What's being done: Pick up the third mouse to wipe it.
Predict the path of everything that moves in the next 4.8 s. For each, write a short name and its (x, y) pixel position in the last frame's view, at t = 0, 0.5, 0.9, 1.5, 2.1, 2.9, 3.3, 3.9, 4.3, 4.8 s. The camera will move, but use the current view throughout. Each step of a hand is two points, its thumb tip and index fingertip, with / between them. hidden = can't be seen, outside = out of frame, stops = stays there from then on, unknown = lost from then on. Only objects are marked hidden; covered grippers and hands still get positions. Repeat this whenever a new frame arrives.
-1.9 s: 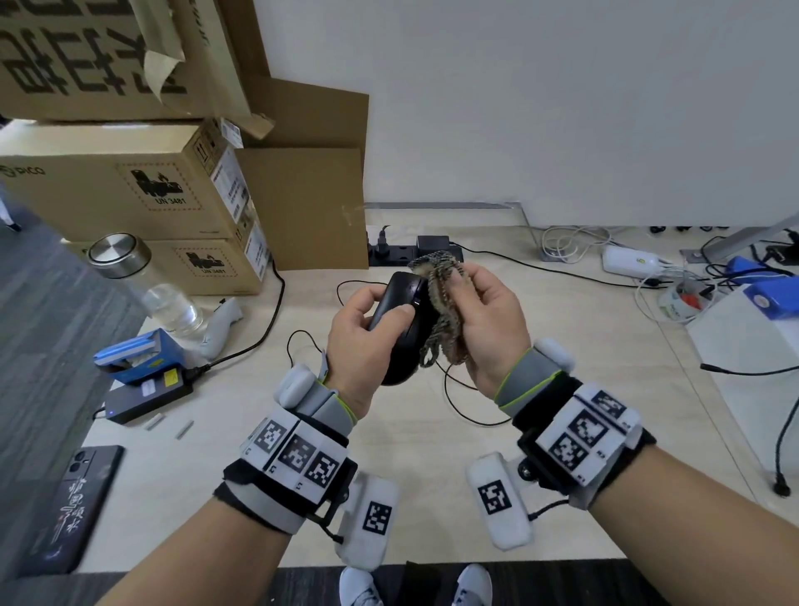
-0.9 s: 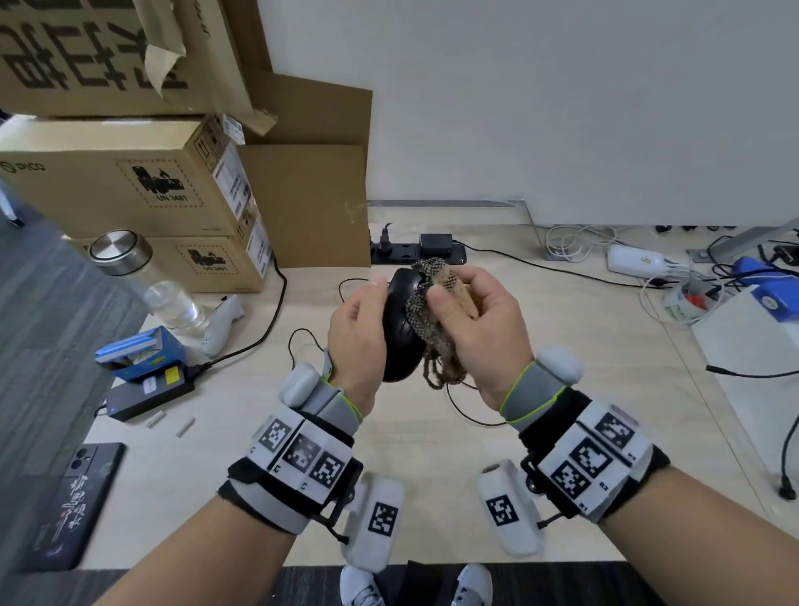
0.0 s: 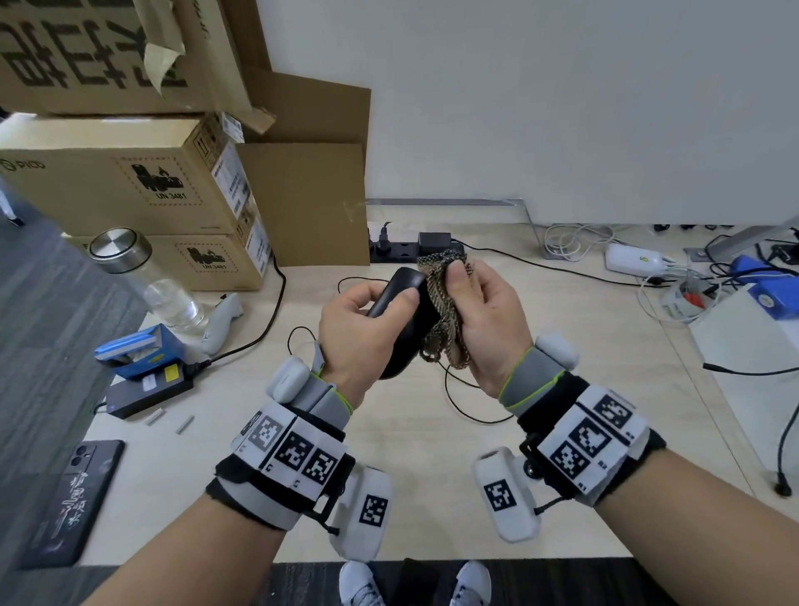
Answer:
black wired mouse: (404, 320) (407, 323) (402, 324) (379, 347) (366, 359) (384, 363) (392, 333) (377, 332) (383, 329) (383, 329)
brown woven cloth: (441, 307) (438, 301) (442, 301) (397, 306) (368, 323) (377, 314) (405, 294) (394, 312) (439, 289) (412, 303)
left hand: (419, 288)/(411, 304) (390, 267)/(409, 305) (423, 308)/(409, 309) (367, 311)/(404, 332) (361, 307)/(398, 314) (371, 309)/(404, 314) (374, 306)/(403, 335) (366, 296)/(395, 326) (363, 308)/(400, 329) (368, 302)/(402, 327)
right hand: (451, 261)/(438, 278) (447, 258)/(432, 278) (452, 267)/(422, 277) (388, 315)/(392, 312) (361, 334)/(365, 330) (373, 329)/(383, 321) (412, 265)/(425, 292) (391, 301)/(407, 315) (431, 266)/(428, 282) (406, 291)/(419, 306)

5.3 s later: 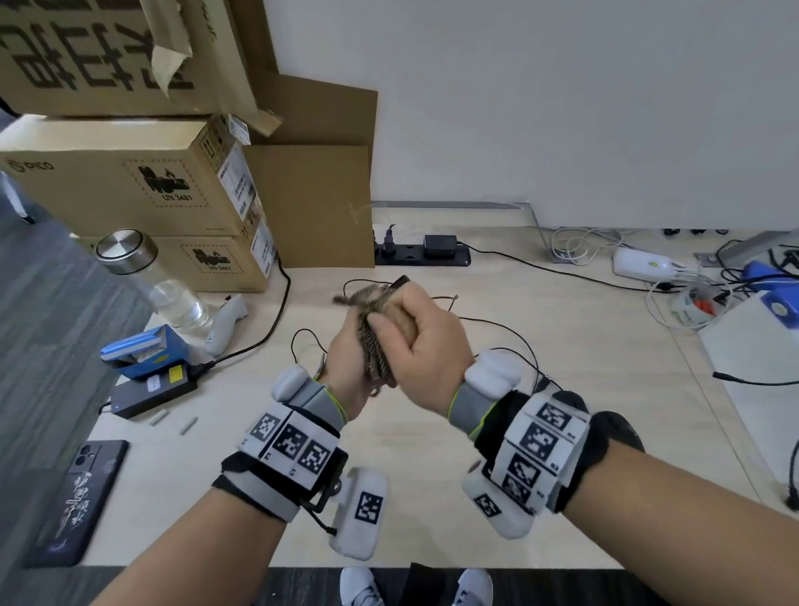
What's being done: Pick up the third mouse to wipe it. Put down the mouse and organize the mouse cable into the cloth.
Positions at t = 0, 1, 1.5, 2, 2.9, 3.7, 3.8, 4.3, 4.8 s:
black wired mouse: (382, 335) (394, 341) (383, 350) (391, 333) (394, 367) (350, 435) (353, 447) (349, 468) (352, 464)
brown woven cloth: (377, 325) (432, 311) (380, 326) (458, 305) (420, 329) (444, 311) (442, 303) (429, 342) (427, 356)
left hand: (365, 293)/(403, 326) (396, 319)/(396, 303) (329, 286)/(422, 317) (411, 355)/(401, 315) (408, 383)/(407, 356) (351, 436)/(352, 421) (349, 446)/(356, 438) (358, 464)/(322, 481) (399, 374)/(403, 378)
right hand: (376, 314)/(394, 325) (434, 286)/(451, 311) (369, 353)/(360, 325) (469, 278)/(446, 304) (430, 297)/(420, 327) (450, 288)/(441, 325) (448, 281)/(441, 320) (424, 311)/(428, 331) (421, 329)/(417, 342)

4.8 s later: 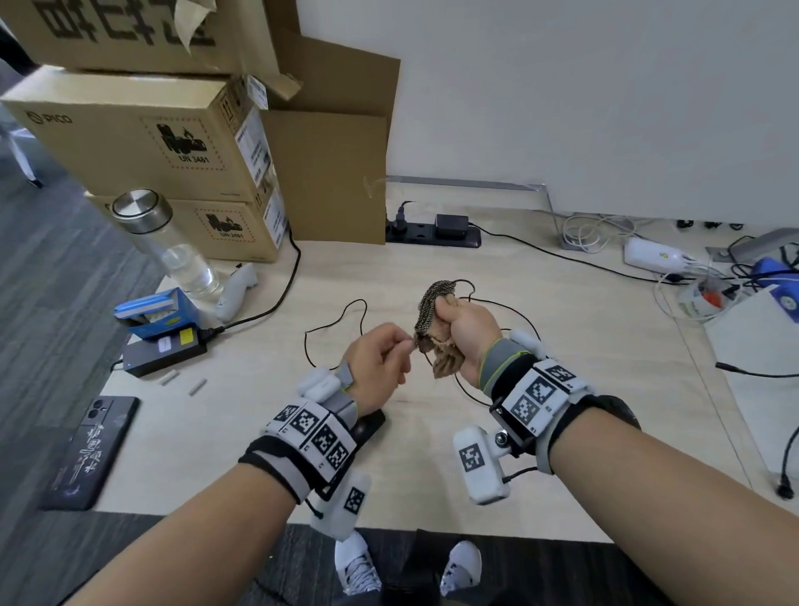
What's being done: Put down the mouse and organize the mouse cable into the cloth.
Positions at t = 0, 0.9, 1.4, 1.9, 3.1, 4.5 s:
brown woven cloth: (437, 327) (448, 278) (457, 289) (536, 244) (478, 288) (517, 277)
left hand: (408, 343)/(412, 347) (429, 323)/(429, 297) (419, 306)/(408, 321) (298, 320)/(286, 333) (420, 290)/(401, 301) (316, 316)/(302, 332)
right hand: (432, 301)/(428, 312) (454, 254)/(445, 265) (462, 253)/(442, 265) (550, 215)/(538, 225) (490, 252)/(472, 262) (533, 245)/(516, 251)

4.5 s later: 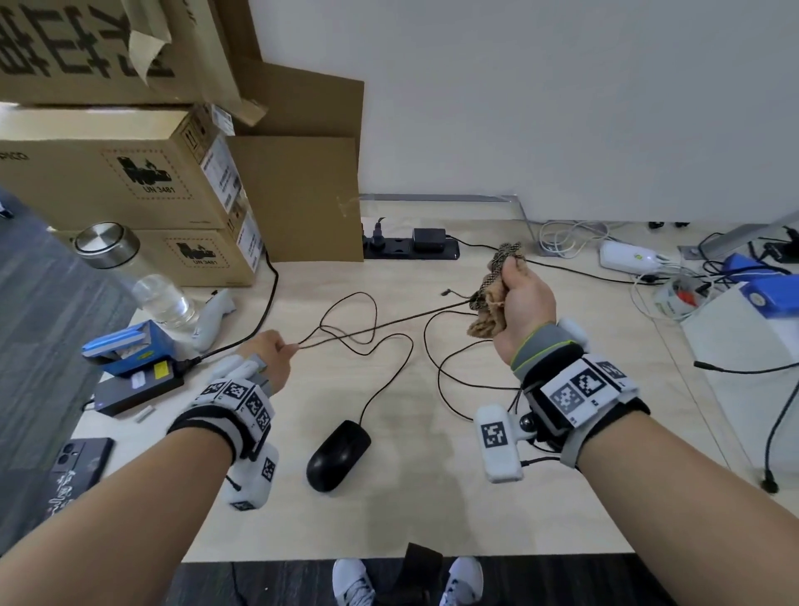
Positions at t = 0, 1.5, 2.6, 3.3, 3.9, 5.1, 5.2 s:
brown woven cloth: (492, 292) (433, 317) (427, 322) (428, 328) (461, 290) (432, 296) (433, 294)
left hand: (294, 341)/(281, 358) (400, 284)/(402, 297) (393, 303)/(404, 315) (383, 302)/(395, 307) (347, 294)/(361, 312) (395, 297)/(408, 324) (401, 295)/(411, 324)
right hand: (506, 260)/(489, 267) (434, 290)/(429, 303) (456, 293)/(415, 299) (464, 295)/(410, 309) (514, 271)/(462, 261) (424, 317)/(411, 303) (417, 307)/(411, 303)

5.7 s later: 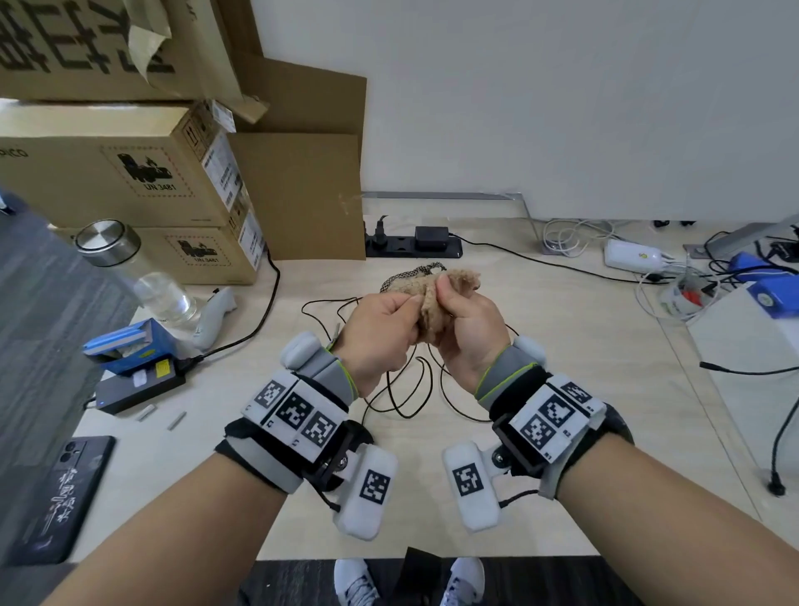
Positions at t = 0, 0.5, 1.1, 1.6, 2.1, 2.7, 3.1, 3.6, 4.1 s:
black wired mouse: (356, 437) (356, 437) (356, 437) (356, 437) (356, 437) (356, 437) (356, 437) (345, 453) (399, 429)
brown woven cloth: (432, 297) (444, 299) (449, 294) (428, 305) (428, 308) (458, 300) (422, 317) (454, 352) (487, 365)
left hand: (415, 300)/(418, 328) (415, 285)/(426, 320) (424, 311)/(417, 327) (415, 315)/(412, 342) (417, 300)/(413, 340) (387, 315)/(405, 328) (387, 359)/(392, 366) (358, 445)/(334, 428) (416, 429)/(385, 403)
right hand: (431, 280)/(415, 294) (450, 287)/(427, 300) (456, 274)/(453, 285) (414, 318)/(417, 317) (425, 299)/(411, 307) (475, 282)/(460, 291) (412, 308)/(414, 322) (440, 336)/(448, 353) (474, 349)/(484, 371)

